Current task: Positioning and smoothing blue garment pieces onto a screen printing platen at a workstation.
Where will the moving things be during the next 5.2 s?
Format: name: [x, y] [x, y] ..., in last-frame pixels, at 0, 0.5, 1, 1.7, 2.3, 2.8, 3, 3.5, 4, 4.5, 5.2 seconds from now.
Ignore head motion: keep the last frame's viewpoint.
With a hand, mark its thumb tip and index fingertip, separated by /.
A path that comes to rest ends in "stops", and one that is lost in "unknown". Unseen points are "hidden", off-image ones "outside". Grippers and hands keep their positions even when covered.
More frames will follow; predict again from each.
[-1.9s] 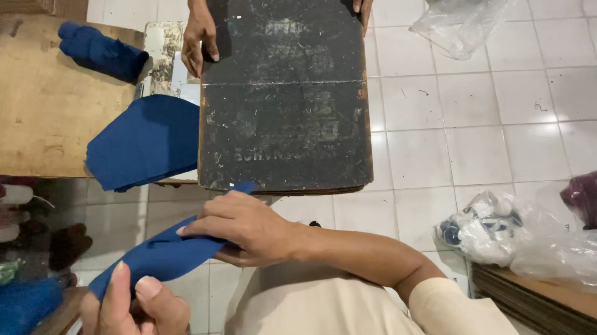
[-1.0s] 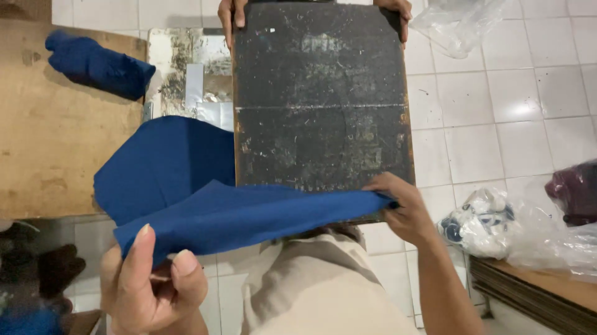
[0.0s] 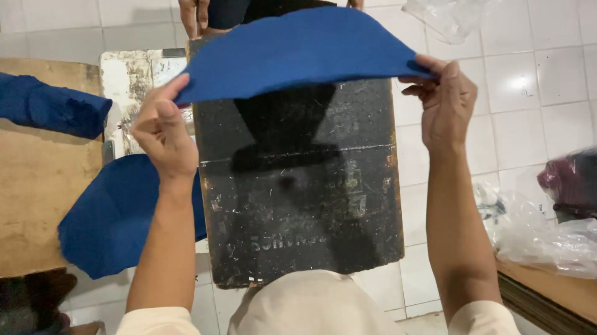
blue fabric sleeve piece: [303, 54] [297, 89] [296, 93] [299, 91] [298, 97] [290, 103] [290, 104] [293, 108] [303, 104] [310, 104] [309, 105]
left hand: [165, 105]/[186, 81] [220, 121]/[202, 104] [204, 81]/[196, 83] [221, 135]/[220, 129] [217, 142]/[216, 139] [220, 146]/[221, 144] [219, 147]/[219, 145] [222, 150]/[218, 149] [256, 152]/[252, 140] [201, 91]/[194, 96] [312, 162]/[301, 129]
right hand: [453, 65]/[421, 60] [375, 104]/[383, 91] [388, 68]/[391, 67] [379, 123]/[382, 118] [378, 131]/[381, 127] [383, 138]/[383, 133] [382, 141]/[383, 136] [380, 146]/[382, 139] [319, 164]/[315, 139] [282, 187]/[276, 151] [297, 175]/[286, 149]

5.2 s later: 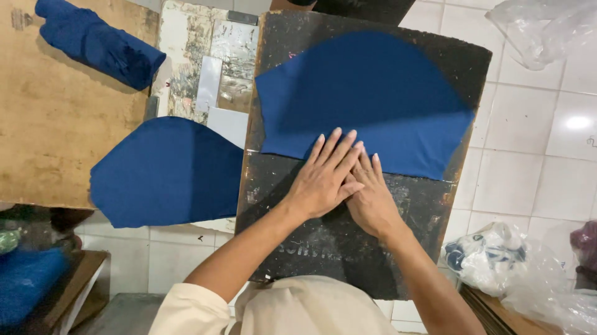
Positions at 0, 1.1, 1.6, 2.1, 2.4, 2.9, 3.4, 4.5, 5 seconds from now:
blue fabric sleeve piece: [362, 107] [342, 101] [347, 89] [347, 89] [347, 89] hidden hidden hidden hidden
blue fabric sleeve piece: [170, 173] [170, 173] [170, 173] [170, 173] [170, 173] [170, 173] [159, 174] [169, 168] [32, 152]
left hand: [364, 185]/[361, 146] [329, 127]/[317, 91] [176, 211]/[166, 199] [240, 277]/[239, 278] [251, 278]/[249, 271] [218, 253]/[221, 249] [224, 214]/[218, 202] [204, 189]/[203, 184] outside
right hand: [339, 188]/[336, 159] [371, 137]/[395, 105] [452, 279]/[456, 269] [366, 287]/[368, 278] [395, 292]/[398, 283] [351, 326]/[341, 314] [318, 293]/[323, 286] [324, 297]/[332, 294] [451, 292]/[453, 274]

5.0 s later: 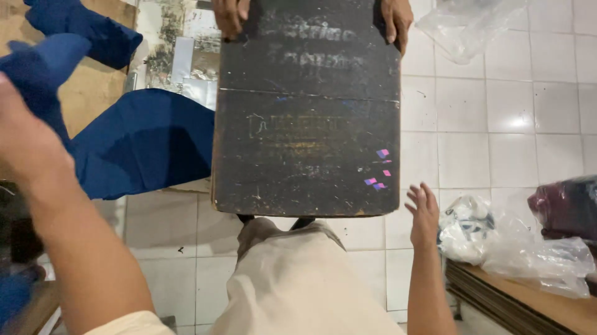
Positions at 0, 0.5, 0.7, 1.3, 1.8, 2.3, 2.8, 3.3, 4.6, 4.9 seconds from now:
blue fabric sleeve piece: [39, 79] [146, 265] [185, 290] [280, 226] [308, 217] [391, 156] [332, 31] outside outside [317, 29]
left hand: [1, 78]/[0, 70] [53, 292]/[39, 294] [141, 282]/[126, 270] [346, 282]/[340, 271] [276, 237]/[279, 224] [263, 163]/[262, 162] outside outside outside [244, 45]/[246, 32]
right hand: [422, 190]/[422, 184] [392, 179]/[406, 160] [391, 180]/[406, 163] [390, 259]/[395, 184] [339, 224]/[321, 213] [555, 160]/[544, 153] [455, 20]/[450, 26] outside outside/[422, 11] [385, 67]/[391, 59]

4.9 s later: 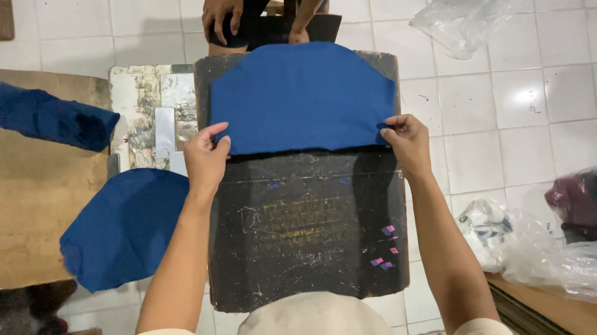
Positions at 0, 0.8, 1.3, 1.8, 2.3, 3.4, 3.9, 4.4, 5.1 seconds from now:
blue fabric sleeve piece: [303, 100] [302, 102] [292, 106] [291, 113] [296, 114] [290, 119] [291, 116] [294, 115] [300, 115]
left hand: [224, 141]/[224, 125] [199, 104]/[192, 104] [226, 160]/[226, 156] [223, 168]/[224, 166] [224, 172]/[224, 170] [225, 175]/[221, 175] [284, 214]/[277, 175] [276, 157]/[267, 128] [278, 107]/[261, 78]
right hand: [384, 133]/[389, 122] [402, 104]/[408, 102] [382, 146]/[394, 141] [387, 157]/[392, 153] [389, 165]/[392, 161] [386, 170]/[389, 171] [317, 216]/[310, 182] [325, 172]/[325, 137] [291, 90]/[294, 57]

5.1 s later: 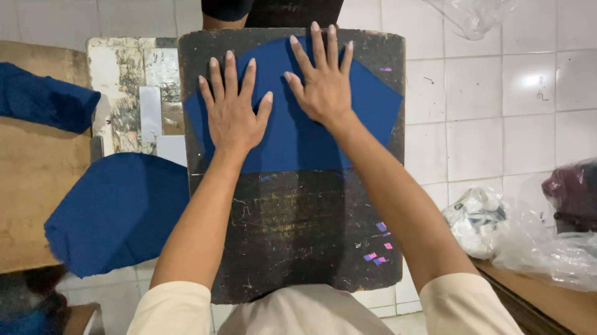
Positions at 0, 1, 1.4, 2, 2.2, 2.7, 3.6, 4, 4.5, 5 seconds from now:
blue fabric sleeve piece: [291, 110] [374, 191] [374, 191] hidden hidden hidden hidden hidden hidden hidden
blue fabric sleeve piece: [119, 212] [119, 212] [119, 212] [119, 212] [119, 212] [125, 213] outside outside outside [349, 254]
left hand: [271, 94]/[252, 61] [155, 312]/[155, 312] [243, 293]/[244, 290] [103, 283]/[98, 281] [76, 269]/[54, 265] [56, 247]/[63, 249] outside outside outside [185, 294]/[182, 289]
right hand: [285, 76]/[290, 39] [389, 293]/[398, 295] [357, 283]/[358, 268] [345, 284]/[348, 278] [337, 286]/[340, 280] [333, 291]/[338, 284] outside outside outside [496, 292]/[499, 284]

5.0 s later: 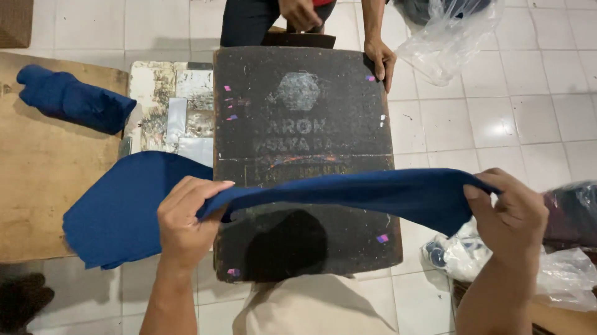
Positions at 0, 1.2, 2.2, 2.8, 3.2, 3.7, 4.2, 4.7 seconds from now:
blue fabric sleeve piece: [354, 194] [305, 93] [300, 92] [298, 96] [299, 101] [300, 103] [302, 102] [303, 96]
left hand: [231, 193]/[231, 186] [229, 88]/[211, 76] [234, 128]/[234, 124] [233, 136]/[234, 134] [232, 139]/[233, 137] [234, 142]/[233, 139] [236, 143]/[235, 143] [307, 125]/[316, 102]
right hand: [469, 186]/[470, 180] [377, 90]/[391, 73] [373, 129]/[375, 126] [374, 138]/[374, 133] [375, 144]/[374, 140] [374, 149]/[375, 144] [375, 146]/[374, 143] [313, 114]/[306, 89]

